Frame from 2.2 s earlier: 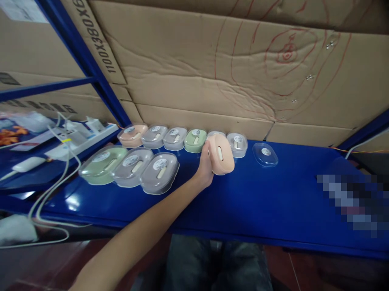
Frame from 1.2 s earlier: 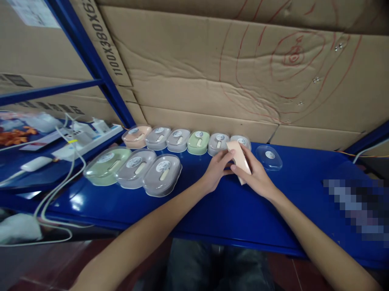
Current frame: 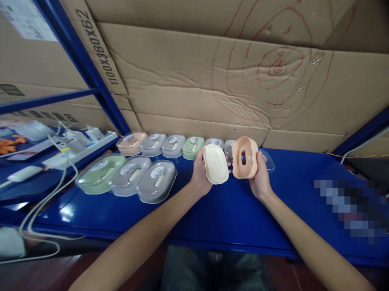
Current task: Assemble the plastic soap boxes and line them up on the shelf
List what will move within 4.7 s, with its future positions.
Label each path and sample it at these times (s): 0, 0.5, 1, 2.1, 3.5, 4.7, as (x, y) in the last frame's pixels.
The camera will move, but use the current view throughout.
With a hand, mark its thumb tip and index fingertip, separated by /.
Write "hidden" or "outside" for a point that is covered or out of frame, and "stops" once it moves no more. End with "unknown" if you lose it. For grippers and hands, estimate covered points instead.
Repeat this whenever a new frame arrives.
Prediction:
peach soap box body: (244, 158) (227, 168) (224, 165) (220, 165) (220, 167) (230, 167)
clear soap box lid: (267, 162) (267, 162) (267, 162) (261, 156) (227, 164) (231, 165)
left hand: (204, 146)/(223, 151) (212, 150)/(228, 153) (218, 155)/(234, 157) (213, 145)/(224, 152) (217, 150)/(227, 152) (231, 158)/(230, 156)
right hand: (258, 149)/(240, 148) (231, 168)/(233, 150) (227, 174)/(229, 154) (255, 158)/(269, 147) (224, 177)/(233, 150) (236, 161)/(236, 162)

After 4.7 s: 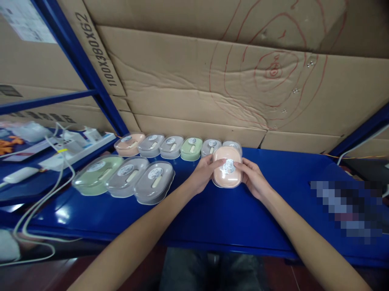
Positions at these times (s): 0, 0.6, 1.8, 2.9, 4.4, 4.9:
peach soap box body: (227, 168) (214, 194) (185, 182) (183, 186) stops
clear soap box lid: (228, 166) (214, 190) (185, 178) (183, 182) stops
grey soap box body: (233, 147) (233, 147) (233, 147) (242, 158) (232, 169) (228, 167)
clear soap box lid: (233, 145) (233, 145) (233, 145) (241, 155) (256, 158) (259, 160)
left hand: (229, 159)/(227, 157) (226, 172)/(225, 168) (191, 193)/(196, 173) (197, 189)/(194, 170) (217, 149)/(226, 152) (214, 148)/(228, 153)
right hand: (233, 162)/(233, 163) (222, 176)/(234, 190) (228, 172)/(233, 156) (236, 166)/(245, 153) (250, 161)/(261, 156) (224, 171)/(225, 154)

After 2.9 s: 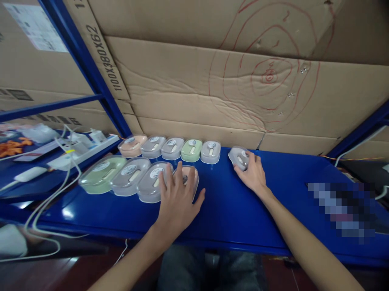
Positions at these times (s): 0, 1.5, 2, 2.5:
grey soap box body: (239, 158) (228, 169) (223, 166) (252, 155)
clear soap box lid: (239, 156) (254, 159) (256, 161) hidden
left hand: (197, 188)/(194, 171) (216, 150)/(225, 153) (213, 149)/(227, 154) (208, 148)/(228, 153)
right hand: (235, 167)/(244, 154) (248, 162)/(260, 157) (222, 172)/(224, 155) (262, 149)/(251, 149)

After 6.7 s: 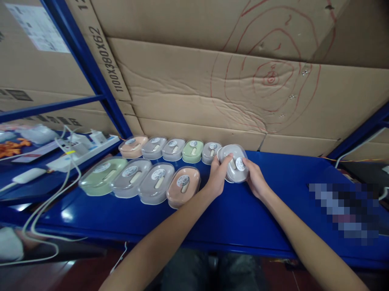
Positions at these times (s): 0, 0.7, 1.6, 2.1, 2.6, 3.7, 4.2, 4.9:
grey soap box body: (234, 164) (233, 167) (236, 170) (238, 183) (224, 183) (211, 190) stops
clear soap box lid: (235, 162) (235, 165) (237, 168) (238, 180) (224, 180) (212, 187) stops
grey soap box body: (211, 153) (211, 153) (211, 153) (211, 153) (211, 153) (211, 153) (211, 153) (244, 159)
clear soap box lid: (212, 150) (212, 150) (212, 150) (212, 150) (212, 150) (212, 150) (212, 150) (245, 157)
left hand: (235, 152)/(230, 152) (231, 153)/(226, 150) (234, 155)/(231, 156) (241, 165)/(240, 160) (280, 218)/(284, 212) (287, 228)/(277, 223) (280, 216)/(273, 212) (267, 193)/(263, 184)
right hand: (241, 157)/(238, 162) (239, 157)/(234, 163) (238, 158)/(238, 167) (236, 169)/(250, 183) (225, 175)/(237, 184) (221, 178)/(224, 168) (221, 159)/(218, 152) (244, 169)/(249, 157)

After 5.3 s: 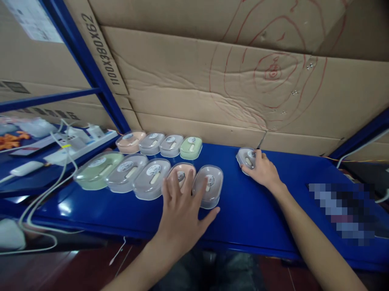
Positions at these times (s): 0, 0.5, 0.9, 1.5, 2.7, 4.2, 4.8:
peach soap box body: (181, 179) (215, 164) (232, 153) (237, 152) (281, 158) stops
clear soap box lid: (181, 176) (215, 161) (232, 151) (237, 150) (281, 156) stops
grey soap box body: (208, 186) (241, 167) (255, 155) (260, 155) (303, 162) stops
clear soap box lid: (209, 183) (241, 165) (255, 152) (260, 152) (304, 160) stops
grey soap box body: (247, 159) (271, 165) (281, 170) (281, 185) (284, 195) (289, 197) (288, 198)
clear soap box lid: (247, 157) (272, 162) (282, 167) (282, 181) (286, 193) (291, 195) (290, 195)
grey soap box with clear lid: (151, 179) (151, 179) (151, 179) (151, 179) hidden (256, 157) (261, 156)
grey soap box with clear lid: (127, 174) (127, 174) (127, 174) (127, 174) (127, 174) (235, 153) (241, 153)
left hand: (215, 205)/(209, 179) (243, 181)/(239, 162) (260, 163)/(252, 148) (258, 165)/(254, 150) (195, 164)/(191, 143) (263, 152)/(248, 143) (194, 136)/(185, 130)
right hand: (243, 165)/(253, 155) (261, 164)/(279, 157) (270, 168)/(289, 160) (273, 188)/(276, 171) (274, 196)/(295, 181) (277, 197)/(297, 184) (277, 197)/(297, 184)

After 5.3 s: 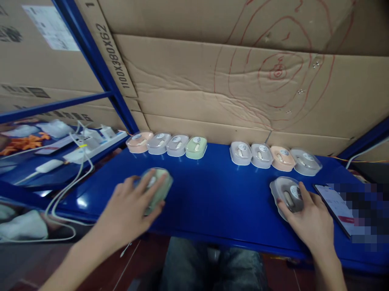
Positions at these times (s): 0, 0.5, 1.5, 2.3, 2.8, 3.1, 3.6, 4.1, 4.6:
grey soap box body: (288, 196) (287, 197) (272, 193) (231, 188) (220, 189) (226, 187) (226, 187) (228, 183) (236, 170)
cream soap box base: hidden hidden hidden hidden hidden hidden hidden (227, 199) (218, 194)
clear soap box lid: (289, 194) (290, 194) (279, 190) (242, 170) (252, 176) (251, 175) (258, 173) stops
green soap box with clear lid: (154, 188) (221, 152) (227, 151) stops
left hand: (161, 201)/(166, 175) (235, 160)/(229, 145) (228, 159)/(229, 154) (225, 203)/(231, 162) (209, 207)/(217, 180) (219, 205)/(226, 177) (222, 204)/(227, 168) (220, 203)/(224, 158) (209, 212)/(216, 184)
right hand: (281, 195)/(301, 183) (279, 196)/(299, 183) (270, 193)/(276, 175) (244, 183)/(238, 163) (256, 190)/(249, 168) (257, 184)/(246, 166) (227, 202)/(222, 177) (230, 188)/(226, 176) (236, 178)/(236, 168)

